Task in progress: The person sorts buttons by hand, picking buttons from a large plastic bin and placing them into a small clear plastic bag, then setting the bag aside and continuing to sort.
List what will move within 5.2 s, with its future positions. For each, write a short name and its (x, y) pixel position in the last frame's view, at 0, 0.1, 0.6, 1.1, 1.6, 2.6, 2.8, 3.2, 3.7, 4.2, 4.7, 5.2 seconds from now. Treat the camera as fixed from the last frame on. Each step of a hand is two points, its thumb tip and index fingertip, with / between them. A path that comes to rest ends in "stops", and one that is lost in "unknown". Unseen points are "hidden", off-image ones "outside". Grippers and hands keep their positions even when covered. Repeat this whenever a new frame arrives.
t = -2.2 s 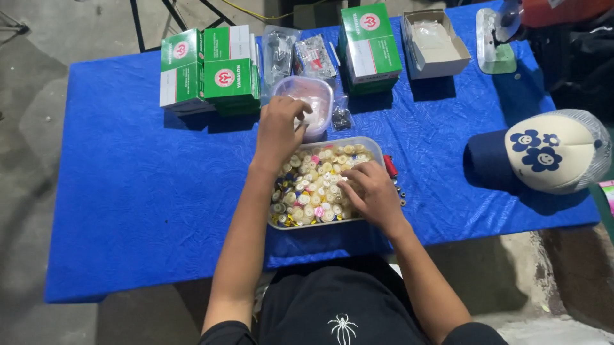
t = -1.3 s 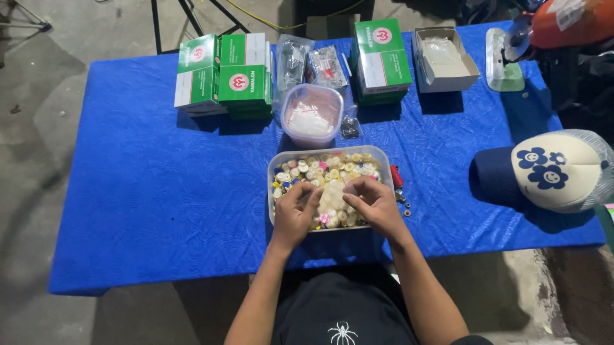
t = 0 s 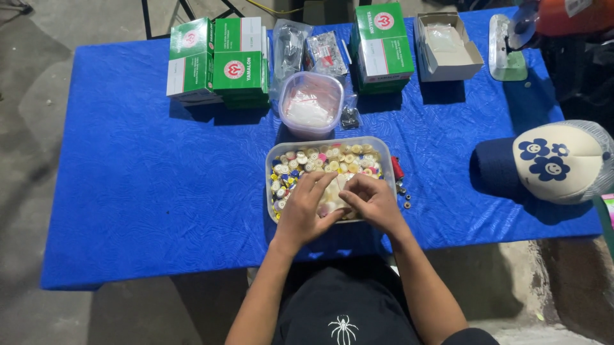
small clear plastic bag: (335, 192) (335, 193) (335, 194) (338, 187) (330, 187) (326, 186) (319, 182) (309, 178) (319, 182) (334, 175) (333, 181) (335, 182)
left hand: (347, 212)/(338, 173) (345, 208)/(338, 172) (337, 198)/(339, 190) (336, 196)/(327, 183) (313, 175)/(308, 173) (343, 207)/(324, 163) (340, 200)/(317, 149) (328, 188)/(310, 155) (337, 194)/(322, 162) (358, 187)/(337, 149) (355, 188)/(337, 156) (359, 190)/(340, 159)
right hand: (338, 193)/(341, 194) (346, 187)/(345, 178) (334, 202)/(333, 198) (350, 183)/(351, 183) (349, 180)/(349, 186) (352, 181)/(345, 178) (335, 178)/(335, 169) (340, 180)/(337, 177) (349, 171)/(350, 160) (352, 164)/(348, 160) (346, 172)/(333, 170) (352, 170)/(334, 164)

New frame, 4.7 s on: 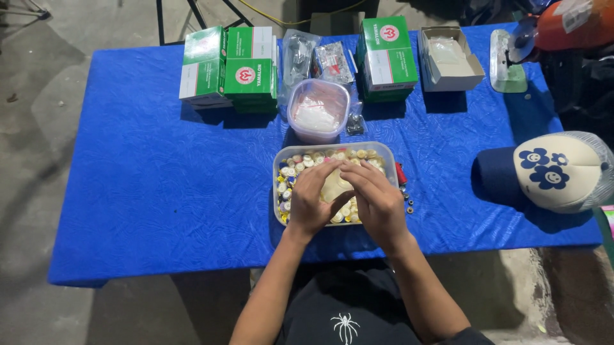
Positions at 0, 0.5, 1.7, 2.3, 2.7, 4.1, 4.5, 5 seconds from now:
small clear plastic bag: (337, 187) (339, 188) (358, 180) (353, 175) (330, 168) (306, 168) (316, 180) (317, 181)
left hand: (359, 193)/(342, 163) (362, 196)/(344, 165) (352, 187)/(343, 184) (353, 188)/(341, 186) (329, 180)/(323, 183) (321, 180)/(299, 154) (322, 192)/(311, 159) (331, 205)/(319, 164)
right hand: (351, 178)/(338, 175) (357, 175)/(339, 169) (353, 184)/(351, 182) (344, 192)/(347, 184) (345, 186)/(349, 172) (346, 182)/(343, 175) stops

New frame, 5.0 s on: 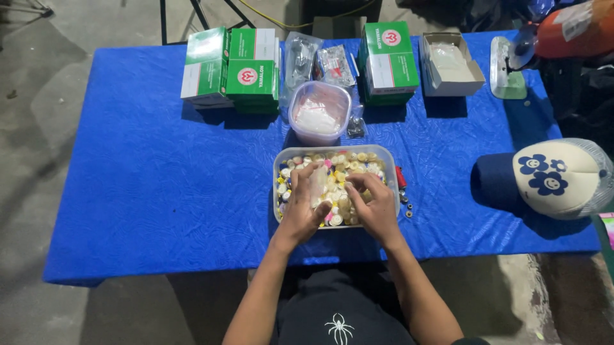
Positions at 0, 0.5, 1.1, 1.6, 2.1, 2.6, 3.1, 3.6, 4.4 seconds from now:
small clear plastic bag: (318, 183) (315, 188) (324, 193) (324, 194) (329, 194) (330, 195) (329, 196) (345, 186) (338, 205)
left hand: (331, 206)/(319, 165) (330, 195)/(323, 183) (343, 204)/(327, 180) (342, 206)/(322, 178) (346, 211)/(324, 180) (347, 209)/(328, 181) (350, 195)/(326, 190) (337, 207)/(328, 198) (329, 203)/(327, 200)
right hand: (344, 185)/(345, 179) (345, 185)/(346, 177) (345, 185)/(346, 177) (359, 176)/(362, 166) (345, 185)/(343, 177) (340, 189)/(341, 185) (352, 208)/(345, 185) (338, 202)/(345, 204) (346, 207)/(337, 192)

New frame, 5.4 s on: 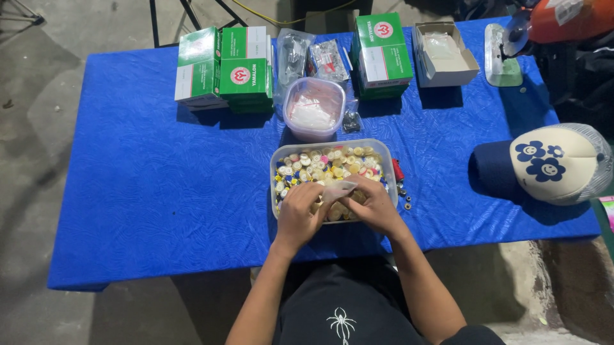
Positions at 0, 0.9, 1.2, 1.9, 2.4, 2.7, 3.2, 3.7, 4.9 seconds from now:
small clear plastic bag: (339, 190) (332, 187) (319, 177) (279, 153) (270, 157) (267, 159) (257, 163) (256, 166) (252, 171)
left hand: (338, 198)/(327, 197) (332, 196)/(323, 196) (332, 194)/(323, 191) (303, 165)/(285, 153) (300, 166)/(282, 154) (295, 165)/(277, 154) (282, 164)/(265, 159) (280, 169)/(268, 170) (279, 171)/(267, 174)
right hand: (336, 197)/(339, 194) (334, 198)/(345, 198) (335, 195)/(336, 188) (346, 185)/(335, 175) (314, 205)/(306, 179) (335, 193)/(320, 170) (316, 195)/(321, 159) (330, 167)/(319, 156) (324, 182)/(313, 161)

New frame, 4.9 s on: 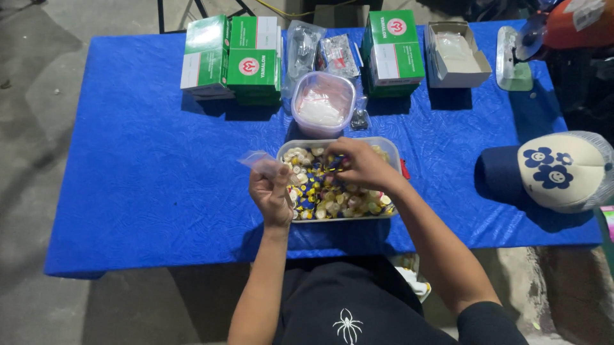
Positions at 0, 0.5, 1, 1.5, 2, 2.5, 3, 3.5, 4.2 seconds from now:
right hand: (332, 178)/(322, 156) (314, 200)/(300, 169) (320, 178)/(300, 172) (347, 169)/(340, 164) (307, 193)/(291, 165) (319, 182)/(313, 171) (339, 184)/(336, 172) (303, 186)/(292, 169) (362, 185)/(354, 179)

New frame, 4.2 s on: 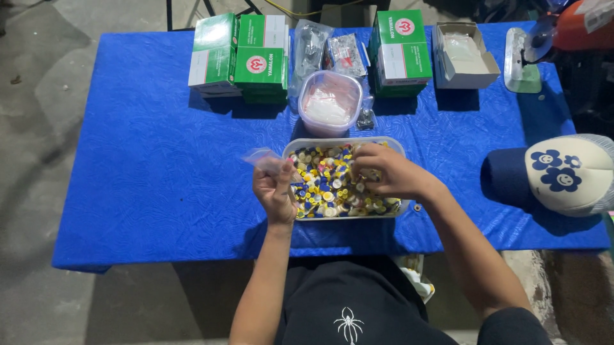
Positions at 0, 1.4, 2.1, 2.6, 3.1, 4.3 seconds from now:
small clear plastic bag: (265, 160) (271, 160) (308, 160) (325, 160) (325, 151) (328, 170)
left hand: (289, 161)/(278, 164) (295, 162)/(282, 165) (323, 162)/(316, 158) (337, 168)/(332, 160) (339, 148)/(340, 145) (338, 174)/(336, 168)
right hand: (364, 184)/(356, 178) (352, 202)/(341, 153) (335, 184)/(326, 165) (366, 205)/(349, 153) (355, 177)/(357, 159) (359, 202)/(350, 145)

